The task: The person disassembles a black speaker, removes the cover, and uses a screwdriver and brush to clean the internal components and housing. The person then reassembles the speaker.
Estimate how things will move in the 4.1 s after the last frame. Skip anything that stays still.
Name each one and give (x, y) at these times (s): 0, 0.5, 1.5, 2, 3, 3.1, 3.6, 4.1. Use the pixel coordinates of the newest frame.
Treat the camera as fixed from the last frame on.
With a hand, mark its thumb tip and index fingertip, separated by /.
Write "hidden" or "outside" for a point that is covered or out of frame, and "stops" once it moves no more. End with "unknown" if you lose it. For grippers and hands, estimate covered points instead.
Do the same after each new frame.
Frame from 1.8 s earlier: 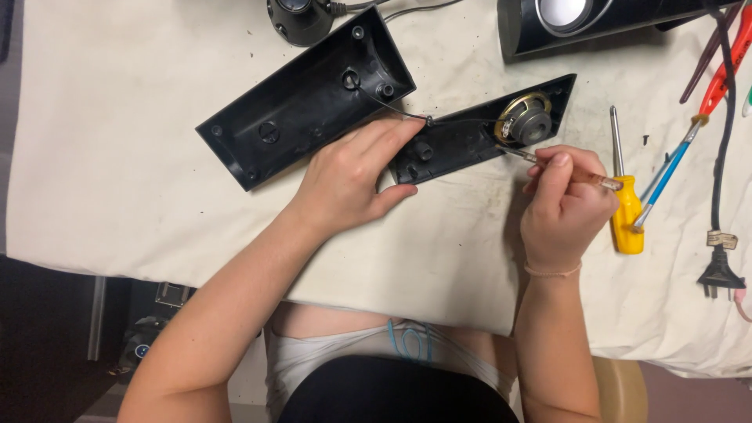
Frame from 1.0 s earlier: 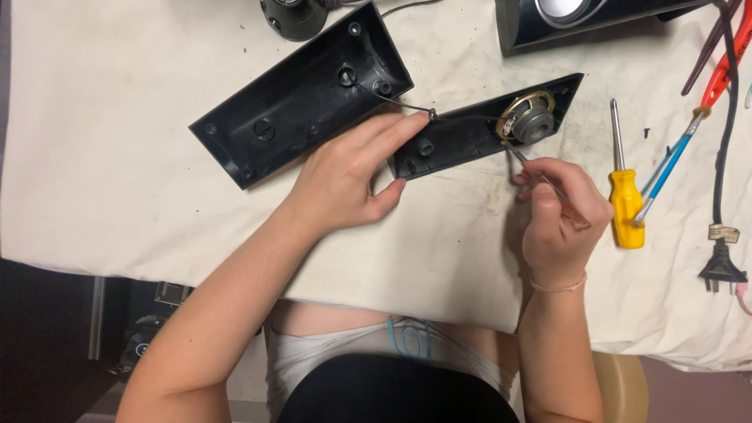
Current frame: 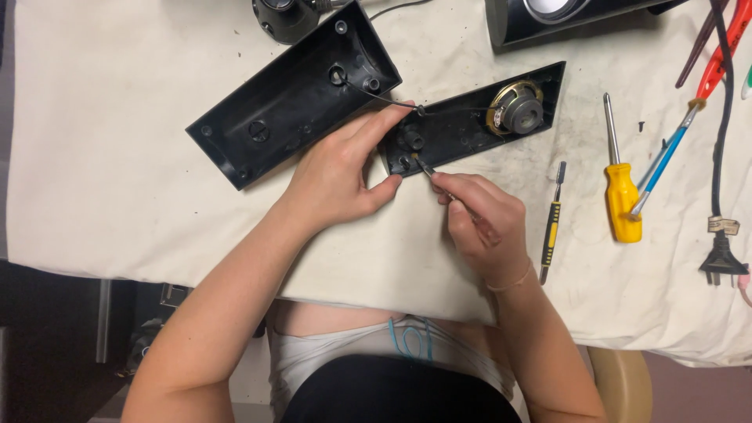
small paintbrush with clear pink handle: (454, 197) (471, 184) (467, 174) (507, 127) (509, 123) (502, 128) (462, 151) (478, 143)
left hand: (393, 178)/(406, 107) (393, 178)/(408, 109) (409, 185)/(406, 106) (412, 187)/(405, 106) (413, 186)/(400, 105) (413, 186)/(400, 106) (413, 187)/(401, 106) (409, 182)/(390, 109)
right hand: (463, 193)/(443, 176) (474, 188)/(458, 175) (472, 169)/(456, 152) (506, 124)/(488, 110) (509, 117)/(491, 107) (501, 120)/(484, 110) (463, 142)/(446, 136) (475, 137)/(455, 129)

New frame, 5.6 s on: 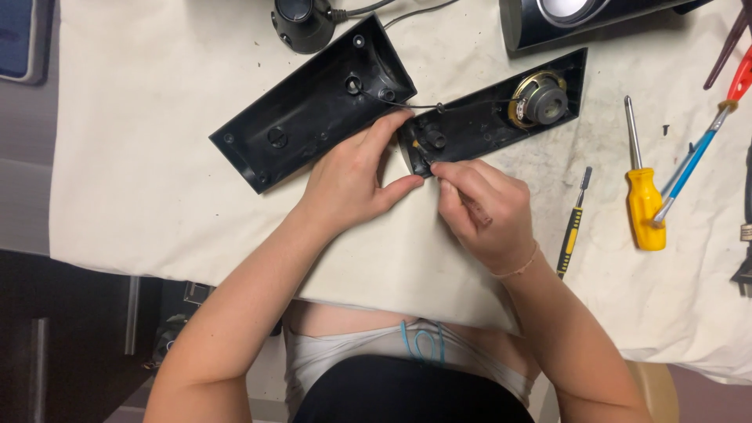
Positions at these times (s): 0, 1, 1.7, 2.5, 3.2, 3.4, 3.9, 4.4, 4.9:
small paintbrush with clear pink handle: (451, 184) (510, 154) (471, 169) (493, 183) (512, 160) (538, 155) (482, 173) (477, 175) (533, 168)
left hand: (420, 180)/(409, 112) (421, 184)/(417, 109) (421, 184)/(417, 108) (421, 183)/(417, 108) (420, 184)/(416, 110) (420, 183)/(416, 110) (425, 182)/(428, 119) (424, 182)/(427, 118) (424, 183)/(416, 107)
right hand: (446, 176)/(430, 171) (505, 143)/(485, 149) (463, 167)/(451, 154) (490, 170)/(476, 169) (519, 147)/(493, 151) (532, 146)/(520, 144) (468, 161)/(465, 162) (462, 161)/(455, 164) (505, 154)/(505, 154)

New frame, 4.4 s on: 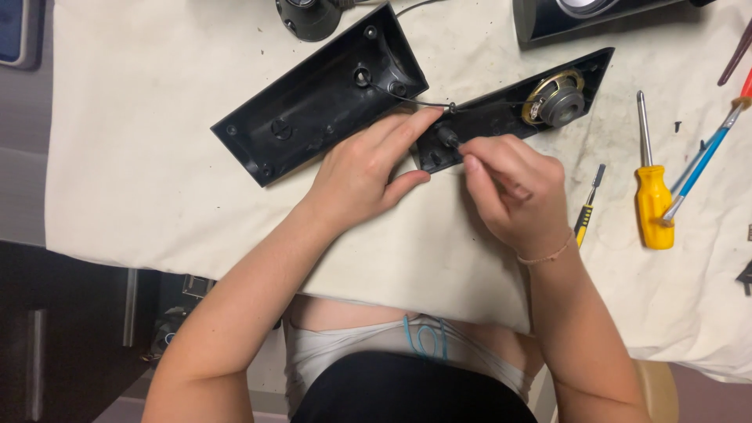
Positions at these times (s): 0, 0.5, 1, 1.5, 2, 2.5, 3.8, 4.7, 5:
small paintbrush with clear pink handle: (488, 168) (545, 162) (468, 175) (502, 163) (536, 155) (543, 186) (463, 166) (470, 155) (465, 156)
black speaker housing half with driver: (510, 114) (502, 107) stops
left hand: (431, 175)/(437, 109) (432, 176)/(426, 98) (432, 177)/(424, 95) (431, 176)/(424, 93) (427, 177)/(421, 93) (426, 177)/(428, 101) (427, 178)/(423, 95) (427, 180)/(414, 93) (427, 179)/(412, 90)
right hand: (473, 154)/(465, 157) (517, 147)/(516, 147) (450, 155)/(452, 153) (492, 151)/(482, 148) (521, 145)/(503, 139) (518, 159)/(500, 172) (451, 158)/(438, 156) (463, 149)/(449, 129) (459, 150)/(443, 133)

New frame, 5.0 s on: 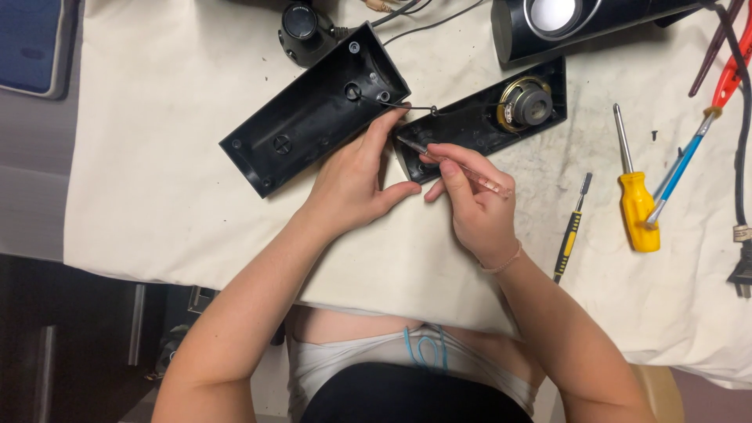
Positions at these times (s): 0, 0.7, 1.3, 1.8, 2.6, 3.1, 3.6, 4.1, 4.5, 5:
small paintbrush with clear pink handle: (454, 166) (468, 188) (532, 166) (537, 156) (500, 157) (491, 153) (503, 147) (500, 147) (502, 149) (486, 155)
left hand: (420, 188)/(402, 108) (421, 189)/(418, 116) (420, 189)/(417, 118) (421, 189)/(416, 117) (419, 185)/(414, 109) (422, 185)/(415, 108) (421, 185)/(416, 107) (419, 188)/(413, 112) stops
right hand: (447, 161)/(432, 146) (458, 172)/(443, 182) (522, 152)/(504, 155) (526, 145)/(507, 142) (493, 140)/(478, 132) (490, 154)/(466, 140) (502, 143)/(486, 117) (497, 150)/(475, 128) (498, 156)/(474, 142) (487, 156)/(463, 144)

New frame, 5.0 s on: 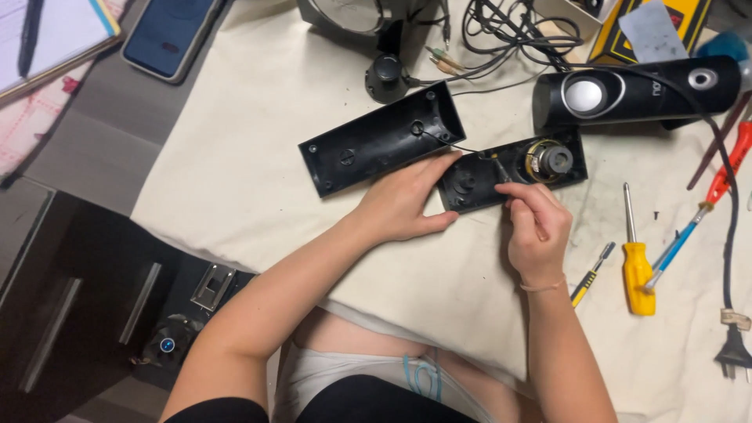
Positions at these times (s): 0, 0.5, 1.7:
small paintbrush with clear pink handle: (518, 197) (513, 192) (552, 224)
black speaker housing half with driver: (512, 172) (515, 169) (528, 170)
left hand: (456, 217)/(460, 151) (455, 215)/(461, 151) (475, 224)/(466, 159)
right hand: (519, 198)/(500, 185) (511, 194)/(490, 180) (580, 228)/(553, 230)

